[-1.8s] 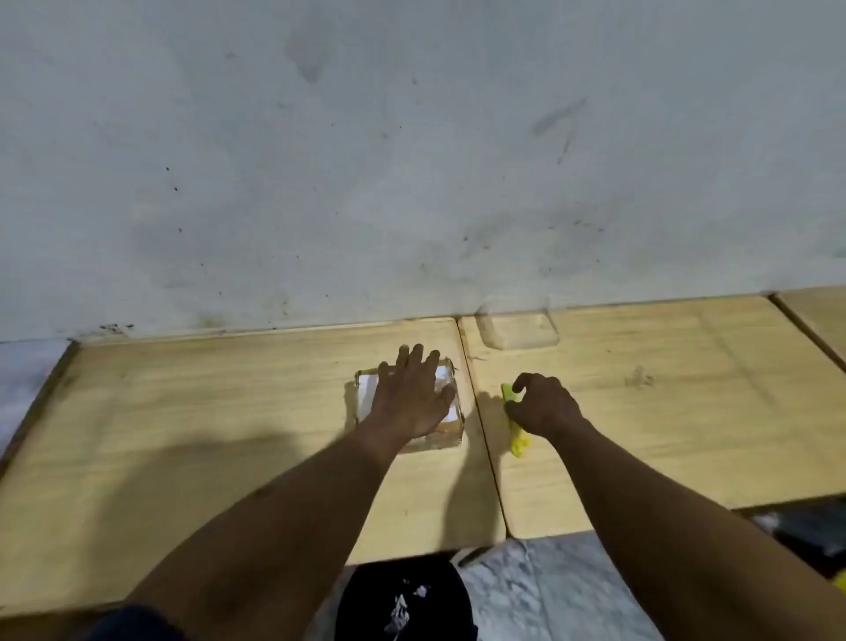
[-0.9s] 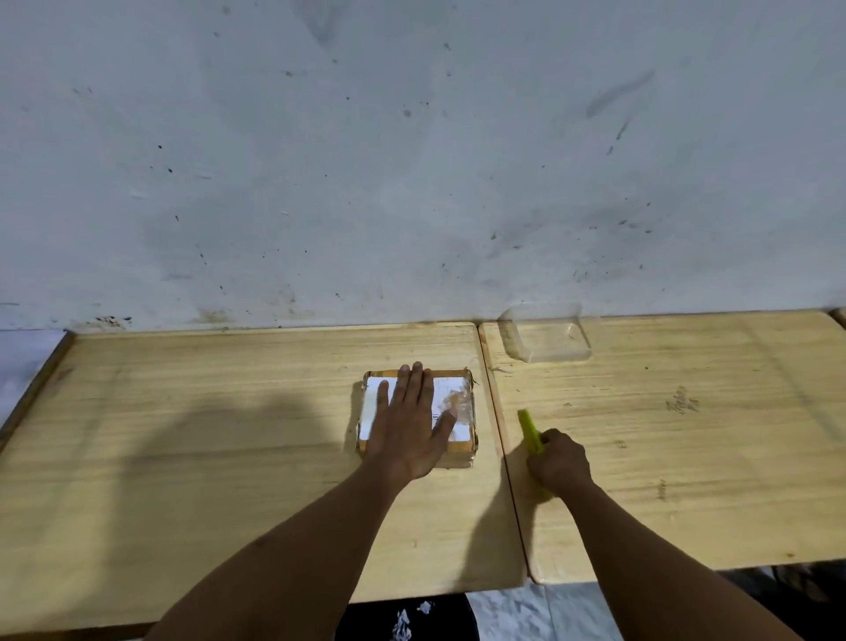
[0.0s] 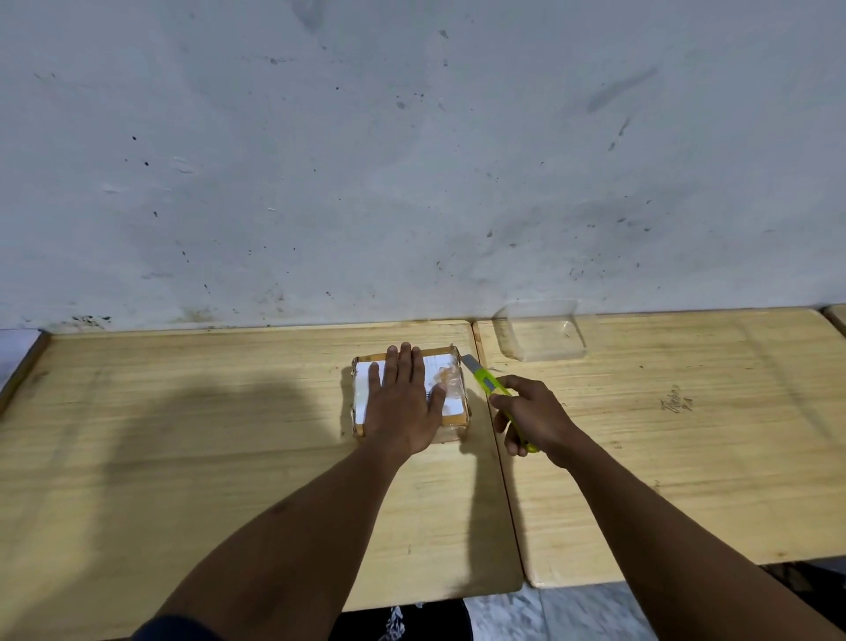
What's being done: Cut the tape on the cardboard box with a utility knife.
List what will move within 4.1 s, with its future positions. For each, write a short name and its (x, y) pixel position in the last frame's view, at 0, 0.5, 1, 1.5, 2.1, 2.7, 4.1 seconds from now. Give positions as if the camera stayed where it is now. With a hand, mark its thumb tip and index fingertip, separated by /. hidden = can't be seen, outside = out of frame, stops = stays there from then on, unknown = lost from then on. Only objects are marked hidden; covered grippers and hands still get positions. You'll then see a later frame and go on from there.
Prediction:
yellow-green utility knife: (498, 394) (487, 390) (473, 381) (477, 399) (492, 417) (515, 416) (492, 402)
left hand: (436, 382)/(413, 346) (437, 381)/(414, 345) (437, 379)/(412, 345) (437, 379)/(413, 345) (438, 378)/(413, 344) (431, 395)/(449, 366) (436, 376)/(428, 342)
right hand: (494, 398)/(488, 395) (489, 399)/(477, 359) (473, 390)/(468, 374) (480, 408)/(470, 394) (504, 424)/(479, 401) (520, 423)/(504, 388) (489, 405)/(486, 368)

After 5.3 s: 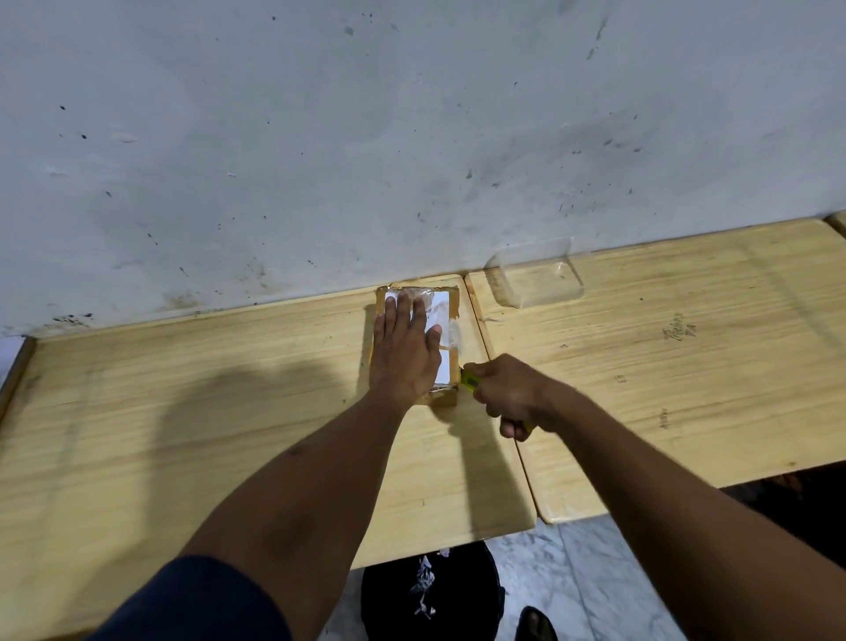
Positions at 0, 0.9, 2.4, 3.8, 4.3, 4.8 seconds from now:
cardboard box with white label: (418, 344) (419, 342) (406, 360) stops
yellow-green utility knife: (473, 381) (528, 373) (486, 355) (477, 363) (475, 386) (477, 396)
left hand: (431, 324)/(415, 295) (442, 354)/(460, 322) (436, 339)/(424, 307) stops
right hand: (492, 380)/(465, 368) (533, 381)/(513, 347) (487, 369)/(473, 324) (482, 379)/(467, 348) (480, 396)/(465, 368) (495, 419)/(468, 379)

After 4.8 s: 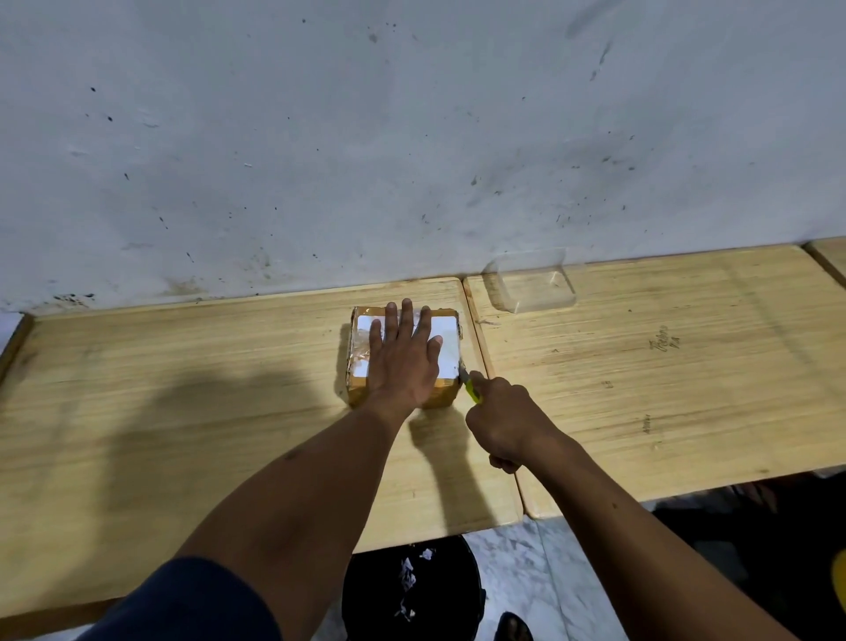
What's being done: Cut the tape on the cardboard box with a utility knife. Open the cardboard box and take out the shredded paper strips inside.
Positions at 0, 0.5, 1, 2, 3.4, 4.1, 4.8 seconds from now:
cardboard box with white label: (404, 355) (404, 354) (406, 348) (380, 340) (377, 338) (376, 338) (376, 308)
yellow-green utility knife: (473, 390) (539, 361) (537, 373) (515, 417) stops
left hand: (434, 335)/(423, 304) (435, 339)/(423, 306) (456, 344)/(423, 304) (391, 392)/(358, 309) (324, 337)/(351, 343) (319, 319)/(343, 320) (344, 302)/(334, 283)
right hand: (489, 411)/(464, 374) (534, 366)/(533, 337) (538, 393)/(526, 382) (425, 372)/(420, 349) (432, 358)/(428, 330) (435, 302)/(448, 294) (416, 319)/(429, 273)

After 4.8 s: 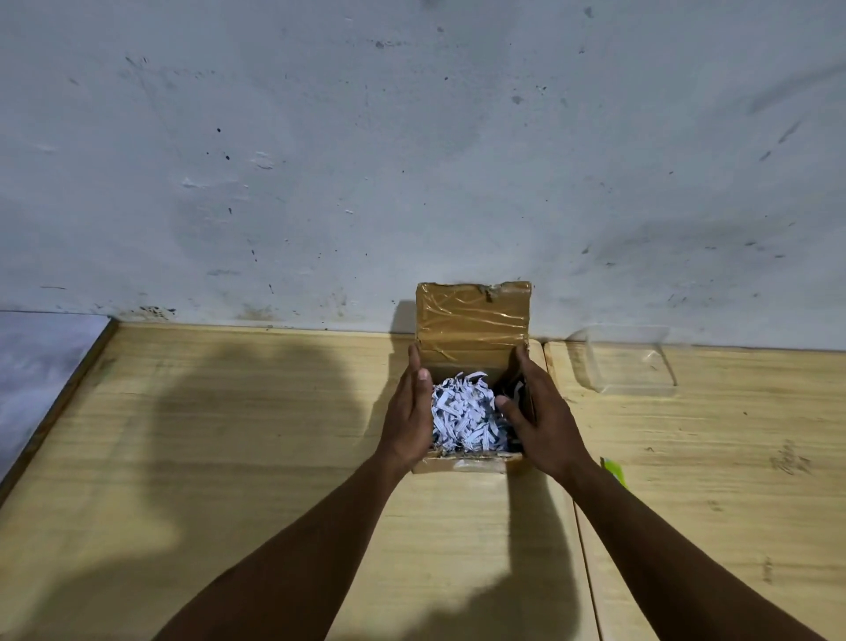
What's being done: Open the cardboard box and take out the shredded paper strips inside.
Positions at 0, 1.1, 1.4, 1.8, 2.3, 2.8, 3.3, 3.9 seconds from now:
cardboard box with white label: (472, 397) (461, 364) (461, 364) (462, 366) (460, 365) (461, 365) (457, 373) (457, 373)
white shredded paper strips: (465, 414) (435, 375) (437, 377) (440, 378) (435, 385) (434, 377) (423, 415) (429, 569)
left hand: (425, 368)/(414, 340) (411, 328)/(408, 307) (412, 326)/(407, 306) (411, 322)/(407, 306) (408, 324)/(405, 308) (408, 317)/(410, 312) (377, 332)/(387, 327) (397, 518)/(382, 468)
right hand: (499, 395)/(520, 344) (454, 389)/(442, 358) (452, 389)/(435, 358) (450, 390)/(436, 359) (451, 390)/(441, 369) (443, 390)/(425, 346) (424, 433)/(416, 362) (454, 570)/(439, 486)

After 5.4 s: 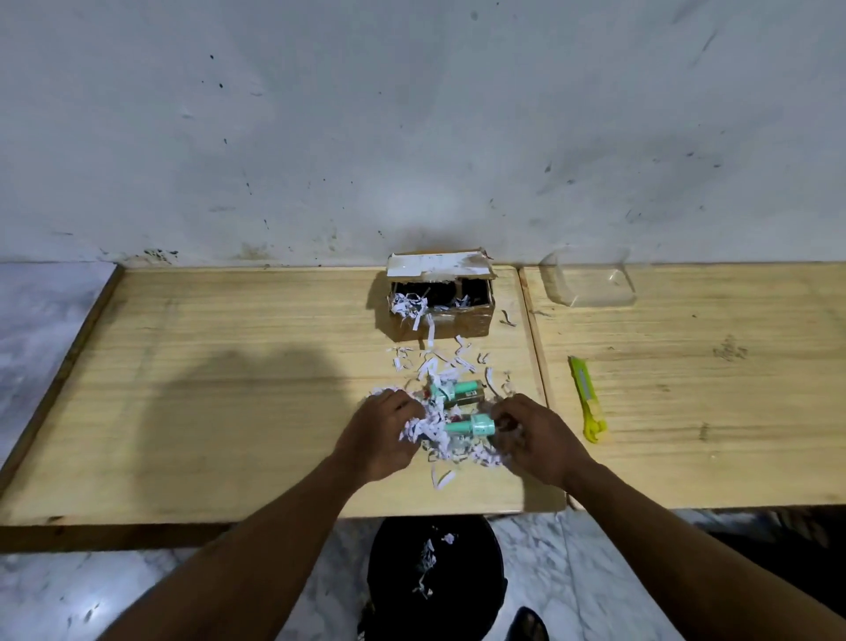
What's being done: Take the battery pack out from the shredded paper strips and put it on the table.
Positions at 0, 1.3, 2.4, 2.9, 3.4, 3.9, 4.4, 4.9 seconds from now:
white shredded paper strips: (438, 427) (421, 434) stops
green and brown battery pack: (461, 408) (461, 408) (448, 408) (450, 389) (435, 393) (461, 366) (662, 364) (657, 375)
left hand: (413, 447)/(418, 420) (393, 391)/(420, 365) (410, 385)/(393, 355) (406, 387)/(388, 356) stops
right hand: (499, 441)/(492, 425) (507, 388)/(494, 364) (462, 449)/(456, 419) (465, 405)/(462, 367) (446, 406)/(442, 369) (467, 382)/(477, 360) (653, 377)/(677, 375) (635, 382)/(660, 354)

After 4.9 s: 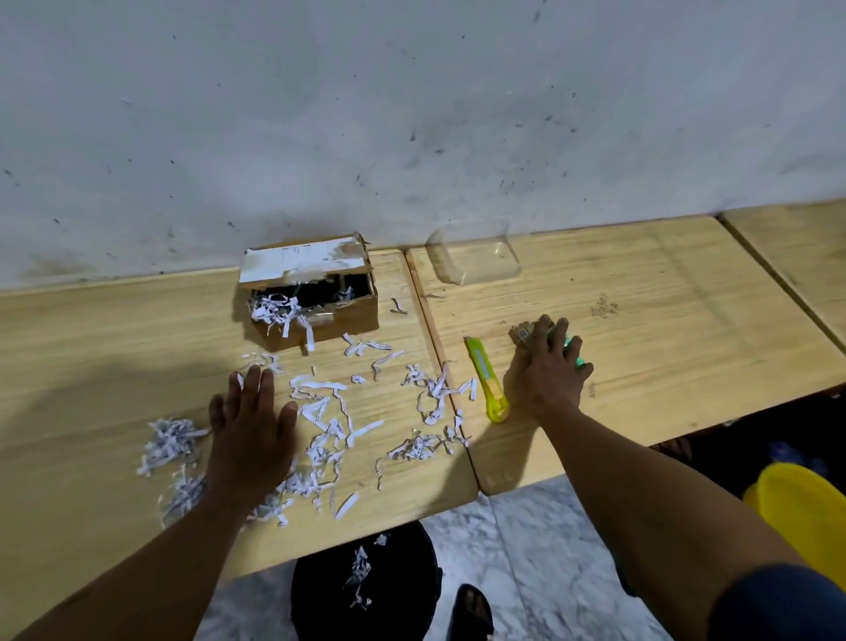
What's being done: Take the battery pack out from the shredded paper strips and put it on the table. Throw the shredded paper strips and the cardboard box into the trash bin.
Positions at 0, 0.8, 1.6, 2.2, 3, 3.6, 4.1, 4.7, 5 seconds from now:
white shredded paper strips: (321, 440) (292, 449) (334, 436) (336, 431) (338, 436) (339, 418) (339, 393) (339, 381) (340, 389)
left hand: (290, 407)/(265, 377) (231, 361)/(248, 352) (261, 370)/(266, 360) (247, 370)/(242, 351) (301, 389)/(304, 359) (334, 459)/(306, 387) (337, 429)/(302, 362) (348, 409)/(323, 355) (327, 409)/(322, 376)
right hand: (529, 353)/(548, 321) (457, 358)/(458, 326) (408, 349)/(402, 330) (400, 365)/(384, 352) (394, 376)/(386, 350) (363, 472)/(378, 373) (353, 448)/(375, 346) (355, 401)/(352, 363) (353, 398)/(353, 378)

